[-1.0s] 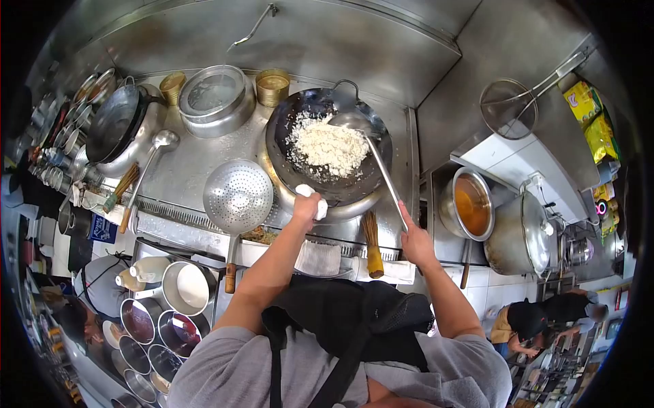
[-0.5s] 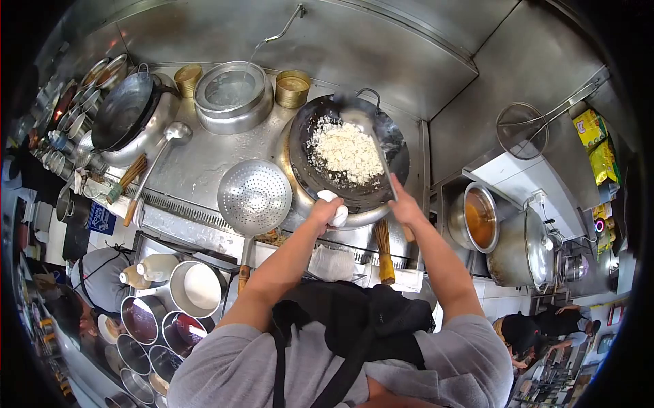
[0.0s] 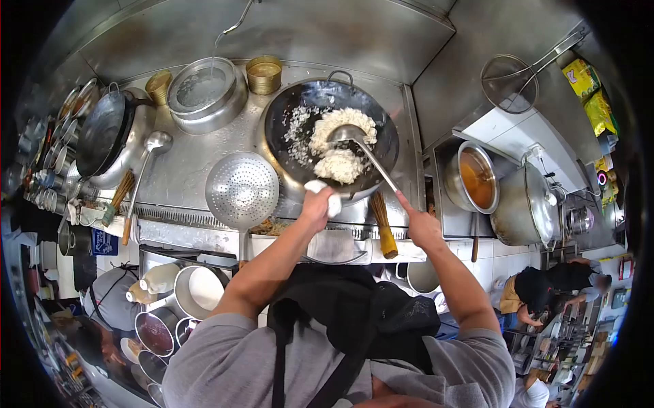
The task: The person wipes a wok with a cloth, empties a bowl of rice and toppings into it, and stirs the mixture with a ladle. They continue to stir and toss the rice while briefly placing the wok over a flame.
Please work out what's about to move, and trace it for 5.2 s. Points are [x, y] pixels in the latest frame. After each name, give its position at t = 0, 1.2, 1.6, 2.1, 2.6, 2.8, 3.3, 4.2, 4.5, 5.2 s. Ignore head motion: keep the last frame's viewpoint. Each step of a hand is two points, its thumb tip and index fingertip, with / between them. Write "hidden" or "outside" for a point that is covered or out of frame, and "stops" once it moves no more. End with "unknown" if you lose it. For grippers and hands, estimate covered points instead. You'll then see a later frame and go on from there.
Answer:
black wok with rice: [331, 138] [341, 157] [339, 146] [336, 133] [332, 132] [332, 133] [332, 132] [333, 132] [332, 131] [334, 167]
long metal ladle: [374, 162] [385, 178] [379, 182] [388, 179] [362, 156] [369, 153] [362, 174] [349, 133] [366, 178] [384, 169]
white cloth: [325, 197] [329, 234] [330, 209] [330, 188] [330, 188] [327, 188] [327, 187] [326, 188] [326, 187] [320, 248]
left hand: [331, 191]/[332, 190] [337, 226]/[332, 216] [335, 200]/[334, 195] [336, 179]/[334, 180] [336, 179]/[334, 182] [332, 178]/[331, 181] [332, 179]/[331, 180] [332, 178]/[331, 181] [332, 178]/[331, 181] [330, 234]/[326, 220]
right hand: [419, 224]/[403, 192] [426, 229]/[409, 202] [421, 235]/[409, 208] [425, 231]/[416, 203] [376, 194]/[379, 163] [397, 210]/[392, 175] [402, 230]/[391, 200] [371, 175]/[366, 144] [419, 224]/[400, 195] [429, 233]/[419, 199]

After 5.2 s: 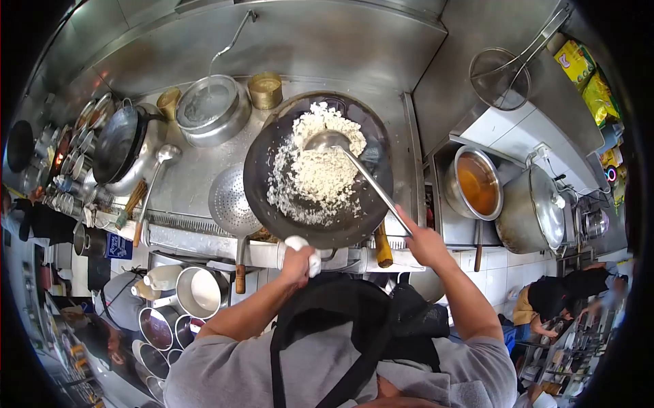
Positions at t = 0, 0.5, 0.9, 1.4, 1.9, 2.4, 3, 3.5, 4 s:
black wok with rice: [318, 175] [322, 161] [320, 142] [317, 143] [318, 140] [314, 164] [324, 157] [318, 163] [328, 139]
long metal ladle: [365, 175] [368, 196] [387, 164] [361, 164] [330, 141] [360, 197] [364, 201] [367, 175] [392, 167]
white cloth: [305, 253] [308, 220] [316, 196] [317, 195] [317, 196] [303, 225] [308, 204] [307, 231] [331, 226]
left hand: [313, 239]/[311, 226] [313, 213]/[312, 208] [319, 187]/[320, 188] [321, 188]/[321, 189] [320, 188]/[320, 190] [311, 213]/[312, 209] [313, 198]/[315, 199] [313, 217]/[311, 209] [338, 221]/[325, 207]
right hand: [414, 240]/[402, 205] [414, 255]/[404, 220] [415, 213]/[411, 178] [383, 224]/[380, 188] [349, 185]/[347, 153] [422, 259]/[409, 226] [413, 256]/[403, 224] [405, 236]/[397, 205] [400, 221]/[407, 189]

